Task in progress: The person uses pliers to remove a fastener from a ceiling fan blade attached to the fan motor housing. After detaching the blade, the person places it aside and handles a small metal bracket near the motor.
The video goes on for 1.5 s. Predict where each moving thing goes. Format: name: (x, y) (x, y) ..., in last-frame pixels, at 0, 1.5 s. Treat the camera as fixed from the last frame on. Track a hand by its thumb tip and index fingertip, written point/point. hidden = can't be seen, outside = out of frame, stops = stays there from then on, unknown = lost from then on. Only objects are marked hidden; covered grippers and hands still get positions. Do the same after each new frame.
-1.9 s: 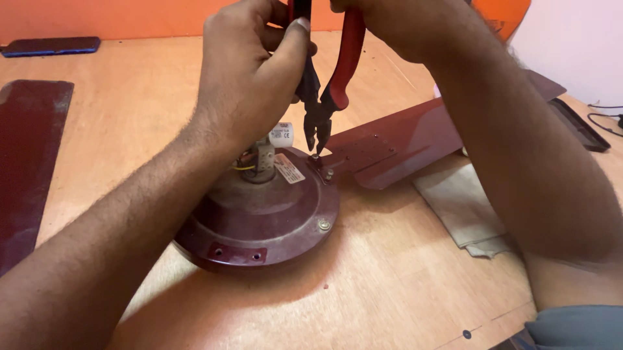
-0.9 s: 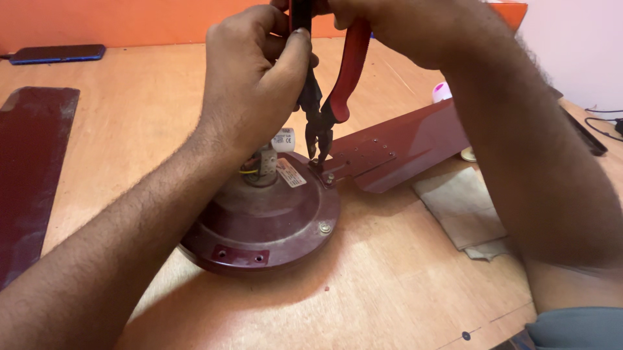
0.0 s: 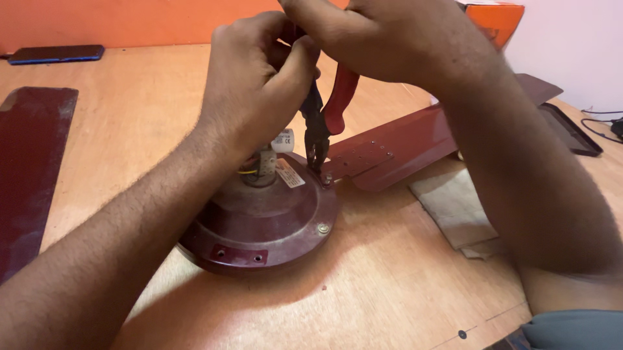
left hand: (309, 35)/(313, 47) (318, 52)/(315, 66)
right hand: (293, 2)/(300, 31) (342, 8)/(345, 16)

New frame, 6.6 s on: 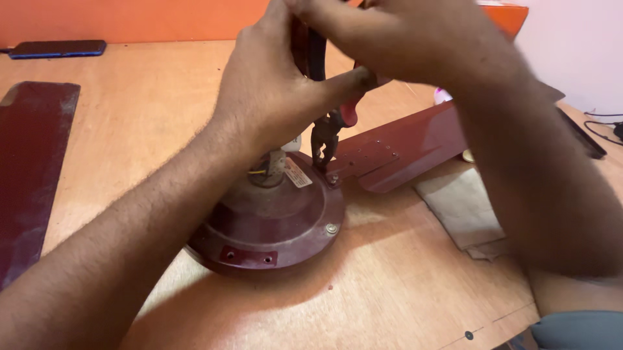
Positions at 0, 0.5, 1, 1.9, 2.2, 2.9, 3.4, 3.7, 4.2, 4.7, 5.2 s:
red and black pliers: (329, 117) (335, 112) (337, 109) (347, 69) (343, 82) (363, 118) stops
small metal bolt: (334, 179) (334, 179) (334, 179) (334, 179) (334, 179) (334, 179) (337, 189) (338, 188) (338, 188) (340, 187) (389, 213)
left hand: (375, 78)/(330, 33) (312, 17)/(320, 35) (338, 49)/(354, 48) (350, 33)/(303, 35) (357, 30)/(303, 36) (365, 31)/(306, 47) (327, 3)/(294, 51) (324, 0)/(292, 52) (332, 4)/(299, 54) (330, 2)/(297, 55) outside/(293, 56)
right hand: (320, 14)/(325, 17) outside/(338, 7) outside/(344, 21) outside/(361, 21) (360, 11)/(359, 19) (378, 93)/(384, 80) (333, 197)/(322, 182) (342, 194)/(340, 183) (340, 189)/(350, 174) (359, 176)/(346, 179) (348, 146)/(328, 139)

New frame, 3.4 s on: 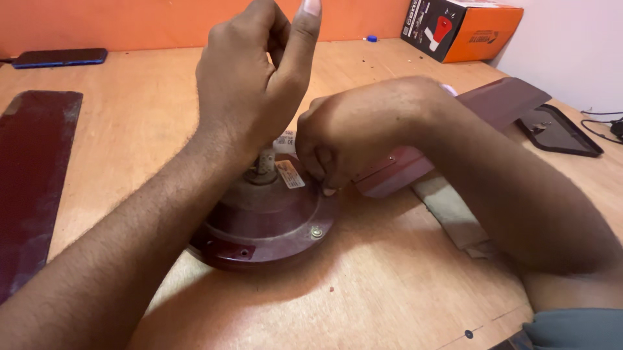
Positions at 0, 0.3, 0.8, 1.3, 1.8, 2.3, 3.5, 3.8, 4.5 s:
small metal bolt: (316, 169) (316, 169) (316, 169) (316, 169) (316, 169) (322, 171) (505, 95) (555, 120) (553, 111)
small metal bolt: (330, 188) (331, 187) (332, 187) (334, 186) (383, 210) stops
left hand: (313, 9)/(285, 55) (310, 6)/(283, 56) (318, 9)/(289, 58) (316, 8)/(287, 59) (314, 5)/(284, 60) (312, 8)/(286, 61) (319, 11)/(284, 74) (319, 11)/(290, 77) (324, 13)/(291, 78)
right hand: (327, 196)/(317, 182) (337, 193)/(334, 182) (334, 188)/(343, 173) (353, 175)/(340, 178) (341, 146)/(322, 140) (329, 165)/(323, 163) (505, 98)/(517, 88) (561, 121)/(560, 117) (546, 113)/(549, 103)

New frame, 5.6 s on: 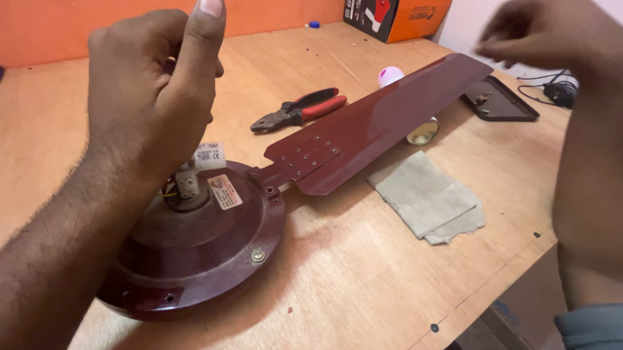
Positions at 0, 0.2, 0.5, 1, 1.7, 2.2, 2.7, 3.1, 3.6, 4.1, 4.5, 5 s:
maroon fan blade with bracket: (385, 119) (385, 119) (385, 119) (385, 119) (388, 97) (388, 55) (350, 49) (336, 73) outside (77, 13) (114, 86) (128, 126)
small metal bolt: (479, 52) (506, 78) (496, 93) hidden hidden hidden hidden hidden hidden hidden hidden hidden
left hand: (214, 3)/(207, 81) (209, 5)/(207, 83) (210, 9)/(202, 86) (212, 4)/(187, 86) (233, 24)/(197, 89) (273, 71)/(246, 129) (303, 138)/(270, 7) (314, 95)/(318, 77) outside (22, 35)/outside outside/(13, 92) (0, 204)/(14, 173)
right hand: (479, 51)/(488, 47) (510, 73)/(511, 75) (497, 92)/(508, 85) (403, 155)/(372, 81) (368, 142)/(319, 113) (389, 77)/(368, 38) (372, 86)/(354, 49) (357, 109)/(340, 77) (334, 134)/(327, 100) (311, 213)/(289, 179) (310, 234)/(271, 183) (306, 234)/(269, 201)

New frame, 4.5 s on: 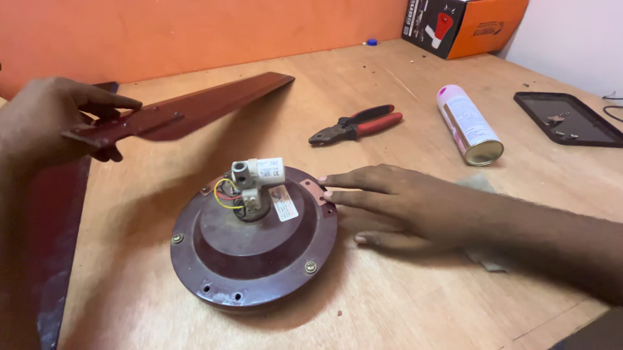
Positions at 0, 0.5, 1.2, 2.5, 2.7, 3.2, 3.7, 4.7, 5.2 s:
maroon fan blade with bracket: (200, 105) (204, 138) (257, 106) stops
round maroon fan motor housing: (254, 233) (254, 233) (254, 233) (255, 229) (247, 235) (247, 234) (247, 232) (267, 245) (280, 244)
small pink two-hole bracket plate: (313, 191) (316, 198) (329, 212) (569, 93) (561, 102) (558, 94) (543, 85) (544, 91) (535, 85)
left hand: (116, 131)/(127, 109) (108, 197)/(118, 173) (161, 127)/(149, 122) (247, 192)/(237, 169) (240, 193)/(245, 172) (235, 190)/(248, 175) (233, 181)/(249, 168) (282, 187)/(247, 171) (296, 191)/(253, 175)
right hand: (362, 246)/(327, 195) (358, 245)/(325, 212) (357, 236)/(344, 223) (572, 95)/(562, 86) (565, 103)/(561, 92) (561, 99)/(560, 86) (549, 79)/(547, 72) (542, 84)/(544, 80) (530, 82)/(535, 73)

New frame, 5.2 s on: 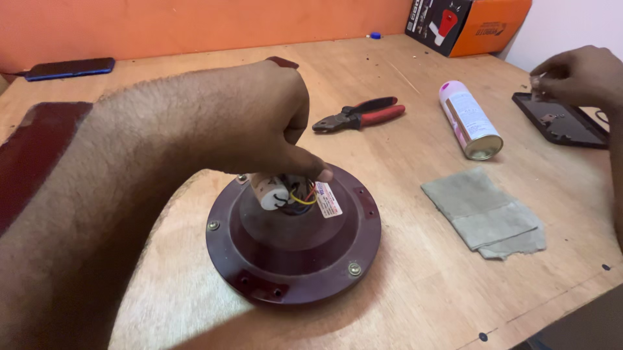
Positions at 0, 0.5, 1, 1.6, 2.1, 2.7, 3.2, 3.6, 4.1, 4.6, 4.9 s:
round maroon fan motor housing: (294, 228) (295, 230) (245, 222) (292, 225) (293, 215) (288, 215) stops
small pink two-hole bracket plate: (537, 89) (406, 146) (390, 189) (363, 260) (340, 267) (328, 265) (320, 262) (321, 266) stops
left hand: (312, 175)/(269, 157) (285, 187)/(264, 166) (346, 269)/(318, 260) (289, 326)/(293, 297) (234, 313)/(266, 272) (272, 316)/(308, 277) (256, 318)/(289, 270) (255, 315)/(291, 268) stops
right hand: (533, 86)/(537, 78) (419, 148)/(410, 136) (394, 238)/(369, 201) (396, 262)/(367, 256) (385, 277)/(344, 272) (368, 272)/(342, 257) (369, 279)/(345, 264) (366, 276)/(345, 258) (367, 277)/(347, 261) (373, 276)/(346, 257) (366, 274)/(348, 256)

